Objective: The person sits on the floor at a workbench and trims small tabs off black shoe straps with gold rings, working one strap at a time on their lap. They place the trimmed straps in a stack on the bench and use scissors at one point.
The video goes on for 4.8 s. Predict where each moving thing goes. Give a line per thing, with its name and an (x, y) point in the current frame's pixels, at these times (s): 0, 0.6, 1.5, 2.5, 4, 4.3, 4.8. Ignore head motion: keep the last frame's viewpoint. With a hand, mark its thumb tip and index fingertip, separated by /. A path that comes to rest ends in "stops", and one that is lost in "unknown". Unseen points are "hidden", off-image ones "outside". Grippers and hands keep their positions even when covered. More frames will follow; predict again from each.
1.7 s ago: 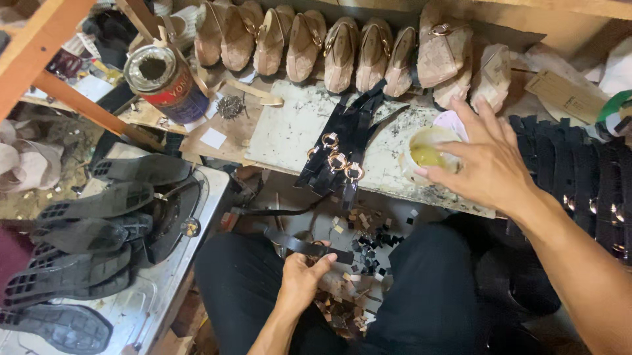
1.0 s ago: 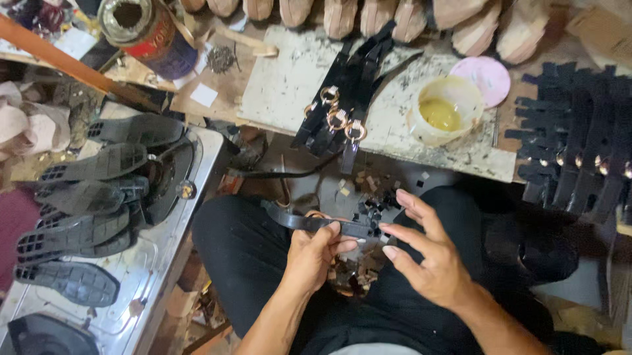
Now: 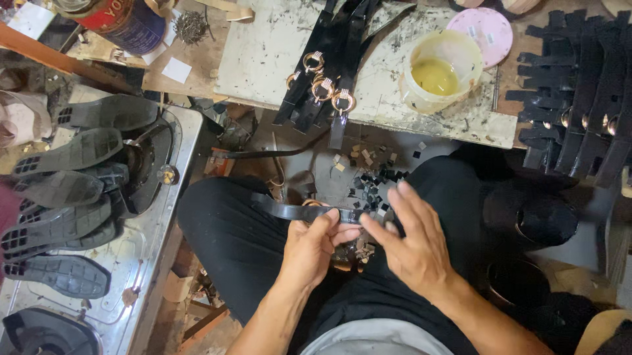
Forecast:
black strap with gold ring: (312, 212) (355, 205) (355, 214) (339, 198) outside outside outside
left hand: (332, 212)/(333, 210) (346, 221)/(347, 185) (361, 204)/(367, 187) (332, 188)/(336, 179) (340, 226)/(341, 210) (348, 229)/(349, 214) (342, 207)/(341, 231)
right hand: (389, 223)/(364, 215) (373, 234)/(385, 192) (389, 192)/(375, 172) (362, 257)/(363, 199) outside outside (475, 202)/(476, 176)

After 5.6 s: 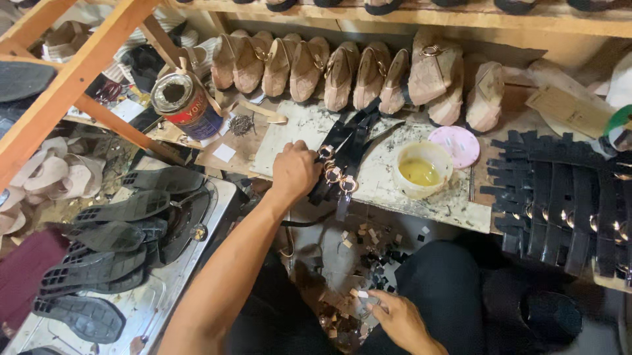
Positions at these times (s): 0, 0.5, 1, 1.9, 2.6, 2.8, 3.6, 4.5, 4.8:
black strap with gold ring: (312, 162) (295, 153) (328, 278) (323, 288) (303, 286) (300, 282) (304, 283) (337, 276) (323, 278)
left hand: (320, 167)/(314, 160) (303, 174)/(296, 170) (344, 291)/(342, 287) (351, 298)/(343, 296) (335, 286)/(335, 279) (331, 281)/(331, 280) (340, 284)/(339, 283) (343, 304)/(352, 272) (318, 256)/(325, 241)
right hand: (369, 305)/(370, 293) (368, 307)/(369, 294) (364, 302)/(376, 268) (396, 198)/(411, 168) (421, 198)/(440, 191) (431, 231)/(434, 227) (376, 295)/(356, 283) (359, 306)/(361, 269) (347, 307)/(347, 271)

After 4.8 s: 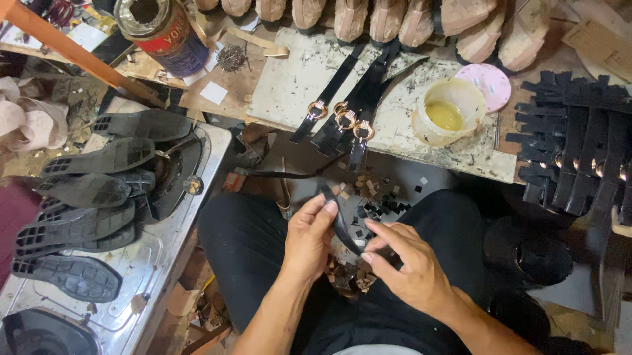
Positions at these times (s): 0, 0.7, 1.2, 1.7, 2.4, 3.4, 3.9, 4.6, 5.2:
black strap with gold ring: (343, 229) (359, 240) (360, 242) (360, 243) (362, 250) outside outside hidden hidden
black strap with gold ring: (363, 131) (363, 131) (363, 131) (363, 131) (363, 131) (363, 131) (363, 131) (361, 174) (312, 243)
left hand: (334, 206)/(339, 191) (362, 236)/(372, 211) (362, 245)/(369, 209) (355, 250)/(366, 221) (308, 226)/(303, 207) (352, 251)/(350, 224) (367, 248)/(369, 229) (363, 239)/(369, 217) (346, 242)/(346, 242)
right hand: (367, 257)/(368, 221) (399, 218)/(383, 196) (392, 225)/(372, 202) (397, 225)/(373, 199) (404, 280)/(405, 229) outside (478, 196)/(477, 172) (380, 193)/(373, 173) (416, 148)/(432, 112)

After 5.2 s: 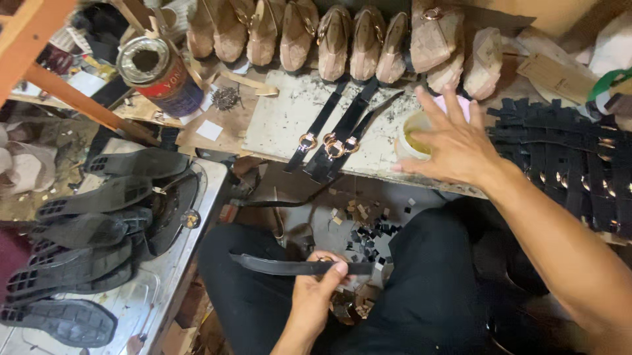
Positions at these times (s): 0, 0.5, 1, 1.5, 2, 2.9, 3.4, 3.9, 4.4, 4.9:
black strap with gold ring: (308, 267) (293, 261) (317, 247) (320, 252) (331, 259) (351, 257) (358, 267) (361, 265) (343, 266) (470, 237)
left hand: (341, 264)/(341, 264) (323, 252)/(322, 255) (342, 241)/(341, 244) (348, 246)/(346, 249) (371, 264)/(363, 267) (350, 245)/(352, 229) (358, 255)/(362, 234) (361, 265)/(363, 241) (316, 239)/(313, 219) (314, 257)/(298, 224)
right hand: (398, 172)/(409, 139) (434, 187)/(451, 177) (385, 264)/(372, 243) (393, 255)/(371, 247) (390, 260)/(384, 235) (374, 259)/(367, 228) (381, 250)/(363, 234) (390, 243)/(370, 221) (373, 296)/(367, 248) (514, 254)/(530, 200)

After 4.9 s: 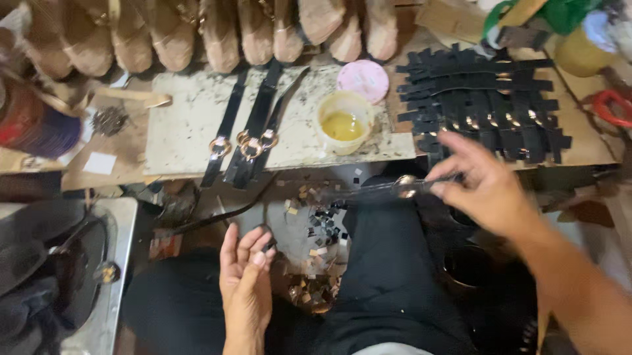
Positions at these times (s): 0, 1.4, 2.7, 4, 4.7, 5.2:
black strap with gold ring: hidden (205, 136) (235, 271) (200, 239) (220, 227) (244, 233)
left hand: (259, 255)/(236, 226) (252, 151)/(233, 128) (275, 269)/(270, 259) (284, 232)/(279, 225) (308, 256)/(299, 223) (282, 220)/(283, 204)
right hand: (441, 192)/(444, 138) (398, 224)/(391, 191) (351, 144)/(356, 114) (323, 239)/(301, 237) (318, 246)/(312, 207) (320, 233)/(308, 203)

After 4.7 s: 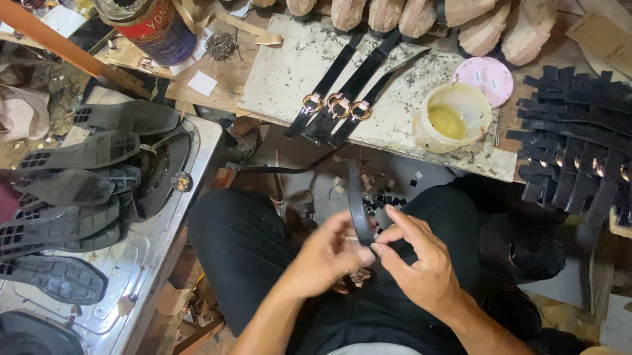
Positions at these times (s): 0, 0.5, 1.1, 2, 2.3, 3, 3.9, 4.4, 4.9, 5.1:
black strap with gold ring: (360, 219) (347, 221) (363, 245) (369, 241) (363, 242) outside outside outside hidden hidden
black strap with gold ring: hidden hidden hidden hidden hidden hidden hidden (313, 98) (326, 209) (305, 220)
left hand: (366, 254)/(366, 218) (348, 208)/(352, 193) (363, 228)/(374, 208) (359, 230)/(366, 209) (336, 216)/(334, 205) (348, 252)/(347, 227) (343, 148)/(338, 130) (325, 93)/(324, 89) (331, 227)/(331, 222) (318, 255)/(312, 232)
right hand: (378, 248)/(388, 208) (384, 236)/(386, 204) (396, 227)/(378, 210) (392, 246)/(390, 205) (374, 275)/(374, 227) outside (534, 225)/(549, 188) (508, 239)/(517, 198) (423, 166)/(431, 123) (429, 167)/(440, 128)

